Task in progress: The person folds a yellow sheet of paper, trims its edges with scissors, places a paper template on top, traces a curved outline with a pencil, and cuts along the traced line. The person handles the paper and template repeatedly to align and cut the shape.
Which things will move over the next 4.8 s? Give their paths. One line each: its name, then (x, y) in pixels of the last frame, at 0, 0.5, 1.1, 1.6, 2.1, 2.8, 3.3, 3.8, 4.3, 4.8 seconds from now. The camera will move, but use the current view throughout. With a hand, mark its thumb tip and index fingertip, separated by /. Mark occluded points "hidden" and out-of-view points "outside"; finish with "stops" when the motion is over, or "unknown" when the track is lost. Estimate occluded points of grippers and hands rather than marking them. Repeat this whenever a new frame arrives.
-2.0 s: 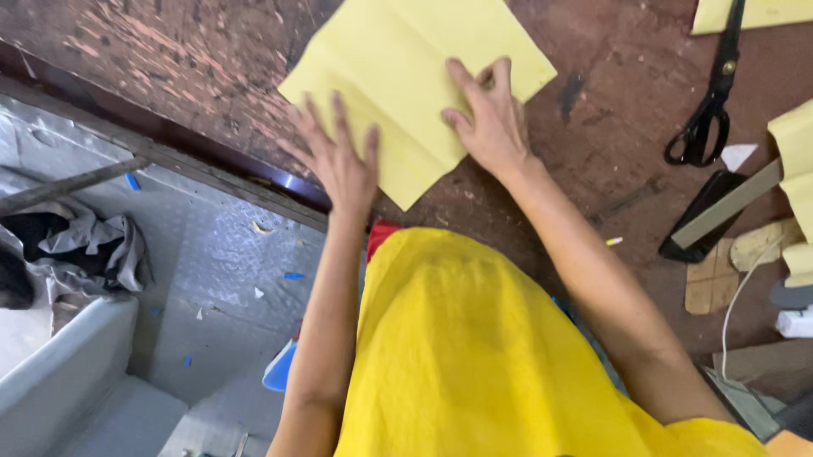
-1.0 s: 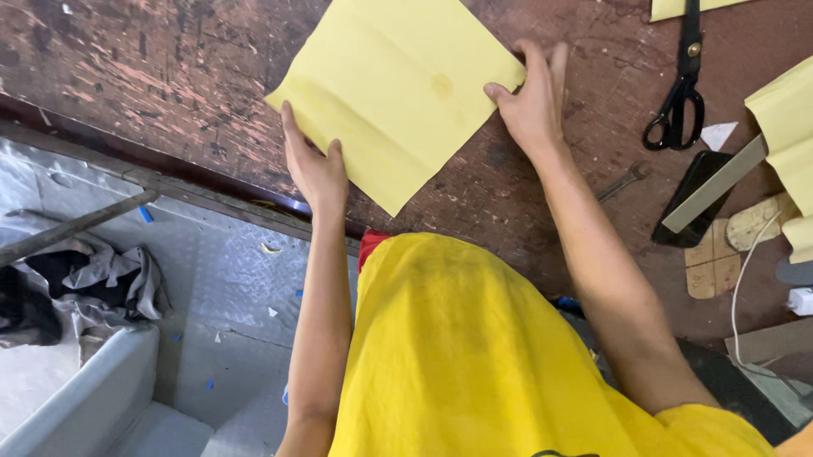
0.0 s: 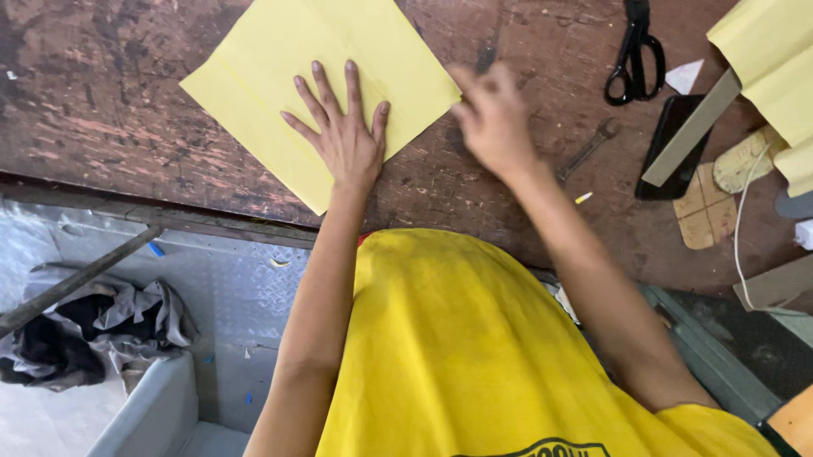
square yellow paper sheet: (320, 84) (304, 77) (307, 86) (297, 82) (298, 84) (289, 97) (275, 104) (267, 96) (274, 92) (290, 90)
left hand: (384, 105)/(348, 65) (292, 106)/(251, 79) (306, 103)/(266, 73) (360, 88)/(325, 47) (267, 140)/(223, 114) (280, 206)/(192, 138) (270, 200)/(185, 135) (257, 179)/(187, 134) (224, 150)/(157, 110) (335, 81)/(326, 25)
right hand: (462, 106)/(463, 71) (392, 118)/(384, 74) (395, 113)/(390, 65) (368, 103)/(356, 61) (359, 105)/(348, 61) (352, 105)/(337, 60) (275, 217)/(252, 180) (284, 225)/(252, 181) (287, 226)/(257, 184) (300, 225)/(286, 188)

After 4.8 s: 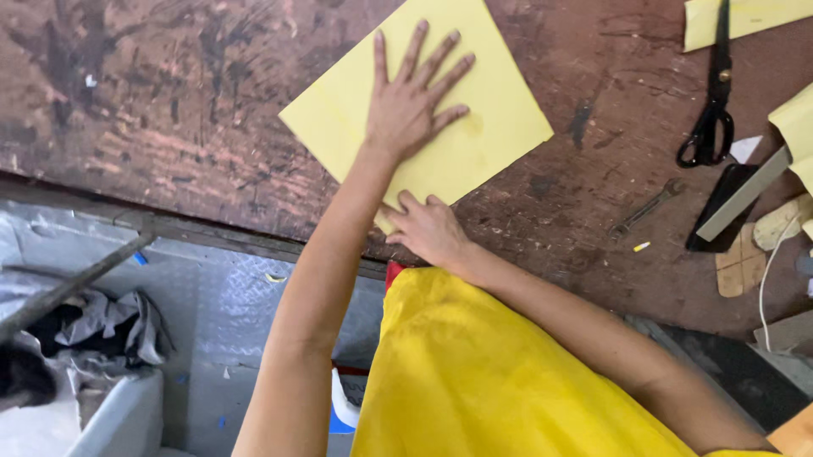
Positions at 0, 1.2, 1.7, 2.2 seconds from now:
square yellow paper sheet: (417, 112) (432, 111) (452, 97) (462, 123)
left hand: (471, 112)/(474, 59) (474, 90)/(469, 35) (498, 91)/(477, 48) (535, 109)/(495, 69)
right hand: (389, 244)/(382, 206) (515, 158)/(530, 132) (529, 167)/(543, 129) (696, 163)/(745, 133)

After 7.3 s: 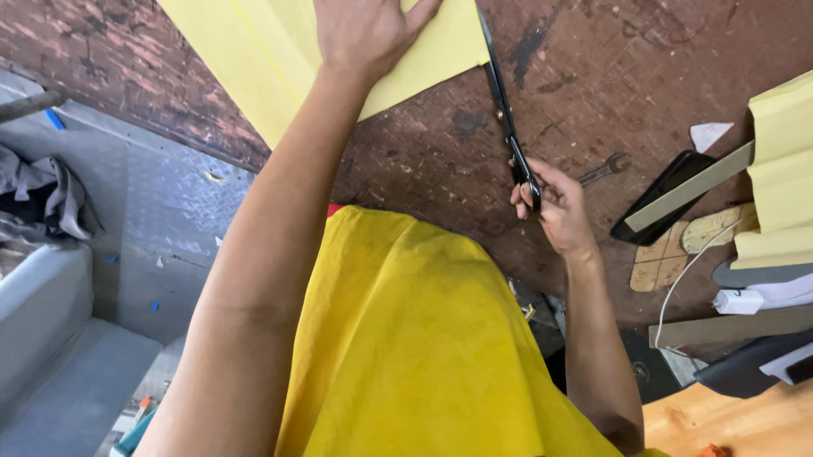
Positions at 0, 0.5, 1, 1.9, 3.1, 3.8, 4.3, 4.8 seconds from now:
square yellow paper sheet: hidden hidden hidden outside (380, 6) outside outside outside
black scissors: (506, 117) (526, 115) (580, 97) (564, 88) stops
right hand: (521, 190)/(515, 164) (534, 184)/(533, 159) (545, 151)/(568, 125) (421, 72)/(453, 16) (316, 123)/(382, 119) (311, 81)/(366, 68) (284, 42)/outside (298, 50)/outside

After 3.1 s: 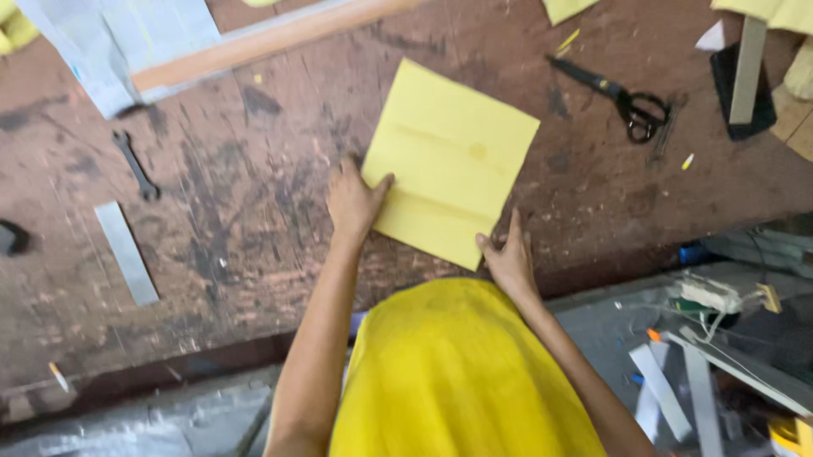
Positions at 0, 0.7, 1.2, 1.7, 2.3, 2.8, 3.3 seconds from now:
square yellow paper sheet: (450, 163) (338, 156) (362, 182) (369, 183) (379, 193) (355, 189) (380, 173)
left hand: (388, 178)/(351, 157) (322, 226)/(288, 217) (400, 258)/(393, 249) (417, 196)/(406, 155) (385, 190)/(365, 151) (417, 175)/(397, 133) (592, 228)/(593, 188)
right hand: (480, 234)/(518, 204) (468, 209)/(493, 181) (441, 200)/(454, 161) (450, 199)/(452, 158) (462, 213)/(464, 155) (456, 202)/(464, 143) (620, 159)/(618, 154)

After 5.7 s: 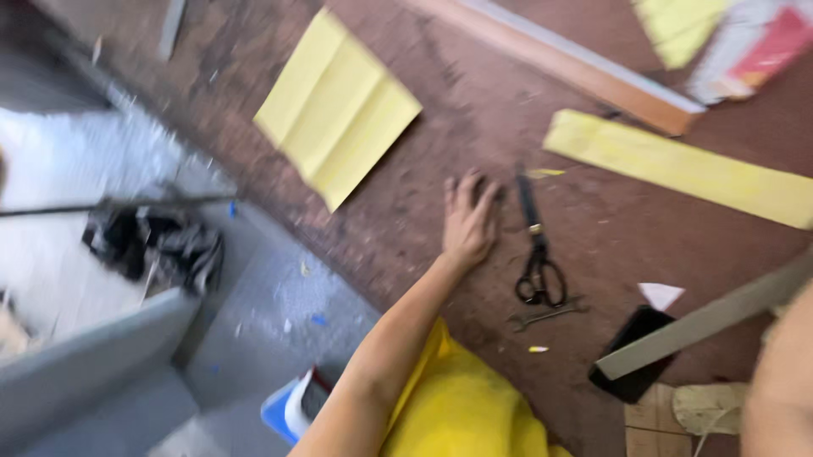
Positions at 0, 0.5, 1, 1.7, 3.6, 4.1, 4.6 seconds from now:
square yellow paper sheet: (337, 108) (337, 108) (337, 108) (322, 105) stops
curved white paper template with red marks: hidden hidden (460, 187) (298, 124) stops
left hand: (493, 209)/(493, 184) (306, 254)/(305, 233) (217, 109)/(230, 94) (272, 116)/(281, 95) (277, 149)/(295, 103) stops

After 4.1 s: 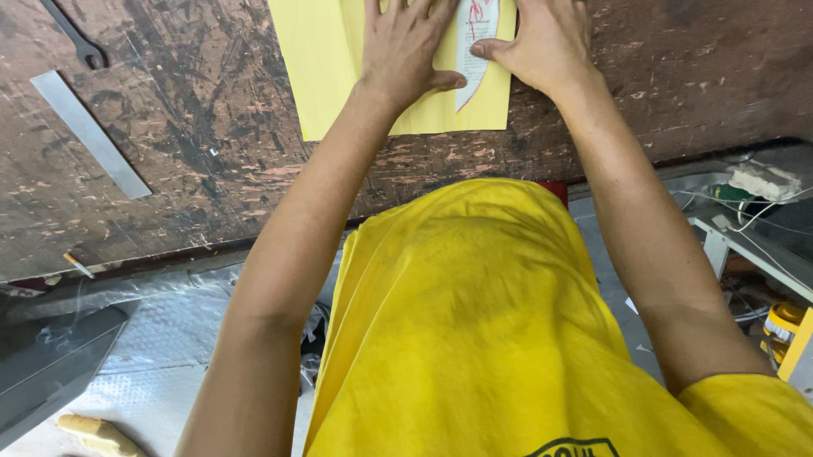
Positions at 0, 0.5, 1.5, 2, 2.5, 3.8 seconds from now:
square yellow paper sheet: (389, 32) (388, 27) (390, 16) (392, 30) (391, 31) (396, 13)
curved white paper template with red marks: (478, 32) (475, 27) (479, 22) (479, 33) (477, 33) (480, 11)

